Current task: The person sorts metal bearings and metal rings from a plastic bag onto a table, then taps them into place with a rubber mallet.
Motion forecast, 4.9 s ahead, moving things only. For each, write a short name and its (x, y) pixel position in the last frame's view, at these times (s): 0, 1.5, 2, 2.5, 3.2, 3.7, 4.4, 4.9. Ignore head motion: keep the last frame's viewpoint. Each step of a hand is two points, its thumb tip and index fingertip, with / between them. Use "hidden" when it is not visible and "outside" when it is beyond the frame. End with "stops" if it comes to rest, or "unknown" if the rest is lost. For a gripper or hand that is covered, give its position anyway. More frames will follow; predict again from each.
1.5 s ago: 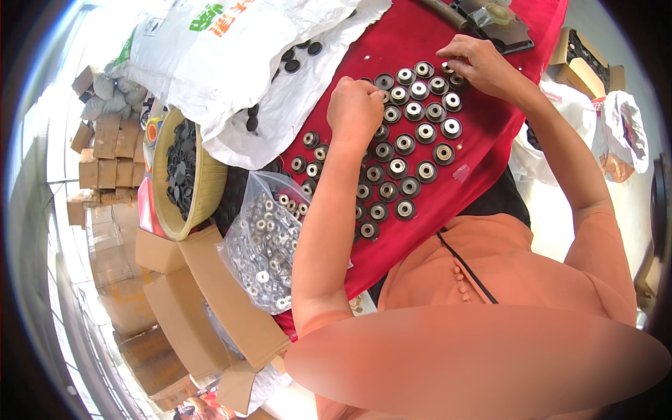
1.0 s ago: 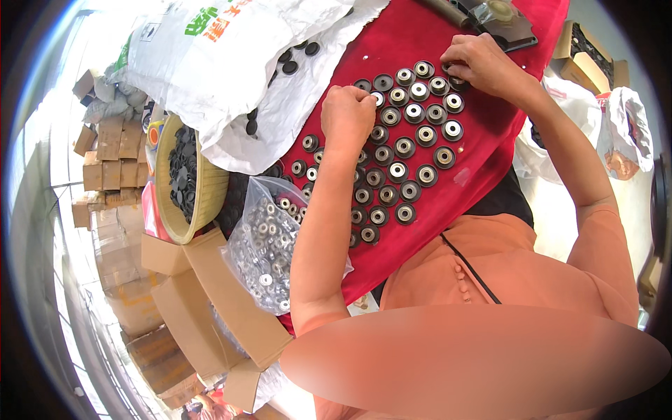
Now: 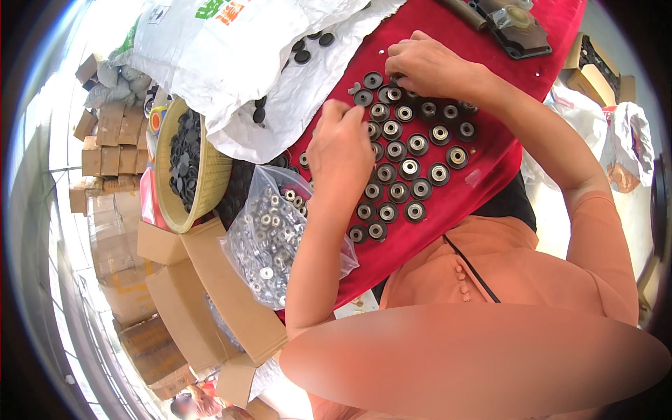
small silver metal bearing: hidden hidden hidden hidden (333, 201) (372, 75) stops
small silver metal bearing: hidden hidden hidden hidden hidden hidden (308, 189) (363, 93)
left hand: (362, 124)/(360, 111) (335, 227)/(331, 224) (334, 228)/(331, 224) (331, 237)/(326, 232) (316, 223)/(307, 213) (314, 215)/(303, 212) (312, 195)/(304, 189) (364, 97)/(359, 94)
right hand: (404, 79)/(397, 73) (398, 90)/(394, 86) (445, 64)/(441, 57) (426, 70)/(422, 60) (344, 191)/(339, 185) (380, 71)/(373, 61) (381, 71)/(367, 58) (458, 88)/(447, 69)

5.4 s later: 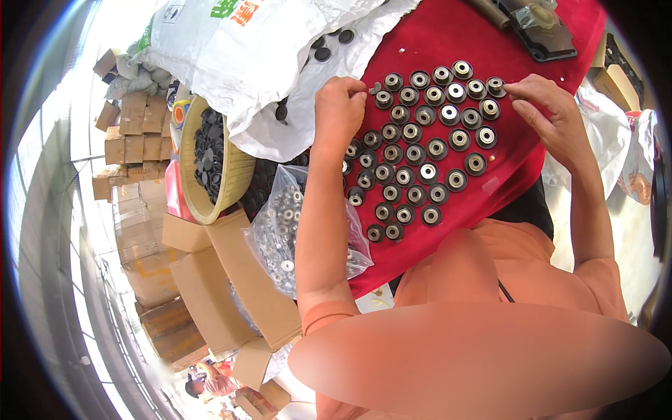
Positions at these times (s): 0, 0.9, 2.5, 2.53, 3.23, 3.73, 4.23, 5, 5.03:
rubber mallet with amber head: (483, 7) (483, 7) (483, 7) (483, 7) (508, 13) (547, 64) (555, 96) (523, 77) (524, 75)
left hand: (366, 95)/(364, 90) (342, 279)/(341, 275) (390, 290)/(389, 287) (390, 291)/(389, 288) (423, 291)/(418, 284) (478, 174)/(439, 133) (464, 150)/(428, 117) (410, 240)/(383, 217) (405, 242)/(379, 221)
right hand: (516, 105)/(509, 90) (521, 104)/(517, 91) (478, 115)/(478, 92) (476, 114)/(476, 90) outside (551, 117)/(551, 78) (564, 145)/(565, 107) (554, 119)/(541, 72) (555, 121)/(542, 72)

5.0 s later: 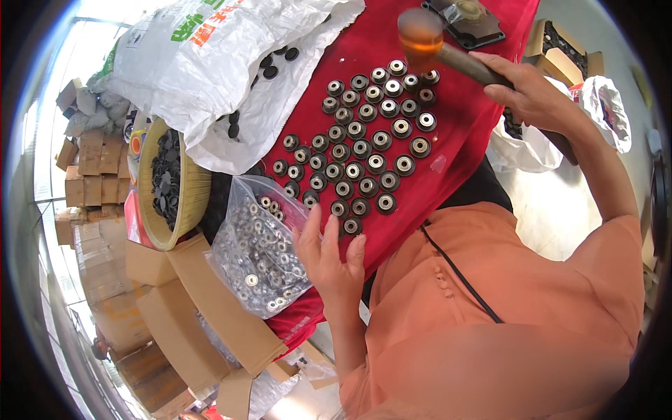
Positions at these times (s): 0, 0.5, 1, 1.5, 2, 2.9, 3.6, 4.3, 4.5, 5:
rubber mallet with amber head: (456, 60) (442, 62) (430, 56) (388, 53) (372, 61) (357, 69) (395, 75) (422, 70) (450, 72) (482, 76)
left hand: (365, 233)/(335, 216) (339, 242)/(321, 232) (339, 241)/(326, 231) (343, 243)/(324, 235) (344, 242)/(327, 235) (342, 243)/(327, 237) (346, 245)/(330, 238) (349, 169)/(340, 159) (342, 113)/(341, 106) (343, 114)/(340, 107)
right hand: (490, 91)/(471, 52) (485, 100)/(462, 58) (456, 63)/(438, 29) (422, 76)/(404, 48) (406, 78)/(388, 52) (399, 85)/(372, 46) (438, 104)/(419, 70) (457, 98)/(441, 62) (472, 98)/(460, 63) (499, 111)/(492, 80)

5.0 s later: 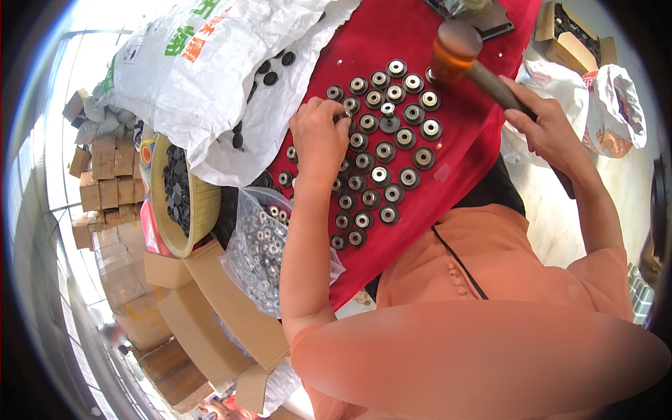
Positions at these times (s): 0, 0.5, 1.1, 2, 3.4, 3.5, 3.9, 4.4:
rubber mallet with amber head: (485, 79) (476, 104) (489, 106) (497, 112) (498, 115) (498, 115) (497, 118) (490, 108)
left hand: (344, 120)/(341, 114) (337, 130)/(337, 128) (349, 122)/(339, 113) (390, 116)/(388, 108) (391, 126)/(388, 124) (393, 127)/(389, 124) (390, 126)/(386, 122) (380, 134)/(375, 128)
right hand: (506, 114)/(498, 78) (498, 141)/(489, 104) (506, 144)/(500, 110) (510, 151)/(506, 117) (511, 155)/(508, 121) (511, 156)/(508, 122) (509, 157)/(506, 124) (508, 151)/(501, 102)

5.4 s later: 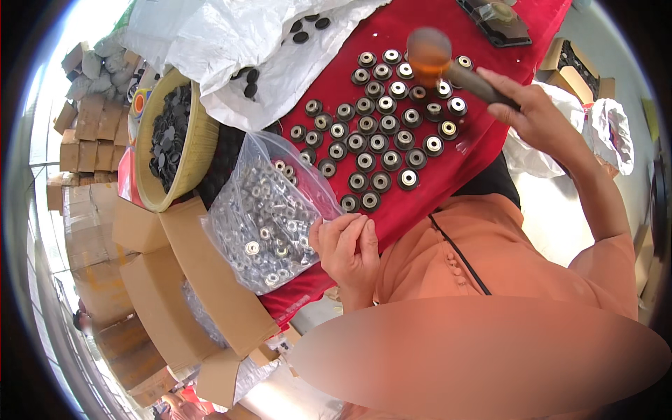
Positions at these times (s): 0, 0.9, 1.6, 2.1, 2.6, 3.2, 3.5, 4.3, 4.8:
rubber mallet with amber head: (464, 78) (389, 41) (405, 46) (378, 53) (364, 102) (303, 95) (297, 100) (339, 111) (337, 102)
left hand: (369, 221)/(365, 217) (351, 228)/(349, 225) (350, 227)/(347, 225) (353, 225)/(349, 223) (356, 223)/(350, 220) (360, 219)/(351, 216) (361, 216)/(348, 213) (322, 237)/(322, 240) (323, 235)/(324, 238)
right hand: (493, 108)/(478, 69) (426, 71)/(403, 34) (434, 68)/(416, 41) (412, 78)/(394, 49) (397, 117)/(381, 88) (343, 109)/(320, 80) (334, 117)/(316, 87) (376, 123)/(360, 95) (373, 119)/(354, 93)

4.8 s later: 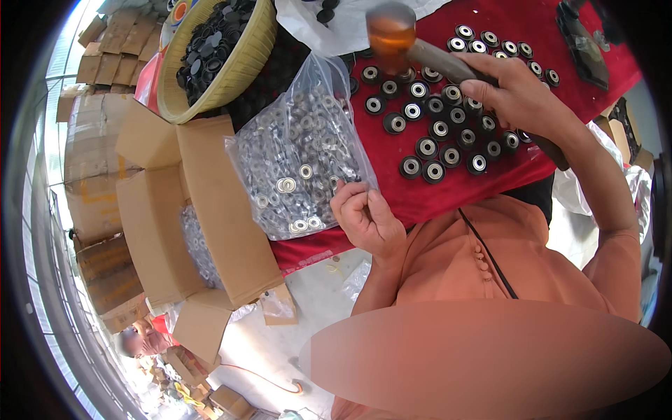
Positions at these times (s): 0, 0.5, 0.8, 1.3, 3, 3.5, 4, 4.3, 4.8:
rubber mallet with amber head: (433, 58) (409, 81) (411, 86) (436, 58) (470, 54) (501, 73) (513, 60) (528, 57) (513, 67)
right hand: (467, 89)/(451, 56) (455, 117)/(433, 71) (446, 112)/(432, 76) (474, 105)/(456, 67) (498, 97)/(485, 73) (523, 118)/(515, 80) (531, 101)/(523, 75) (544, 95)/(534, 70) (537, 108)/(529, 72)

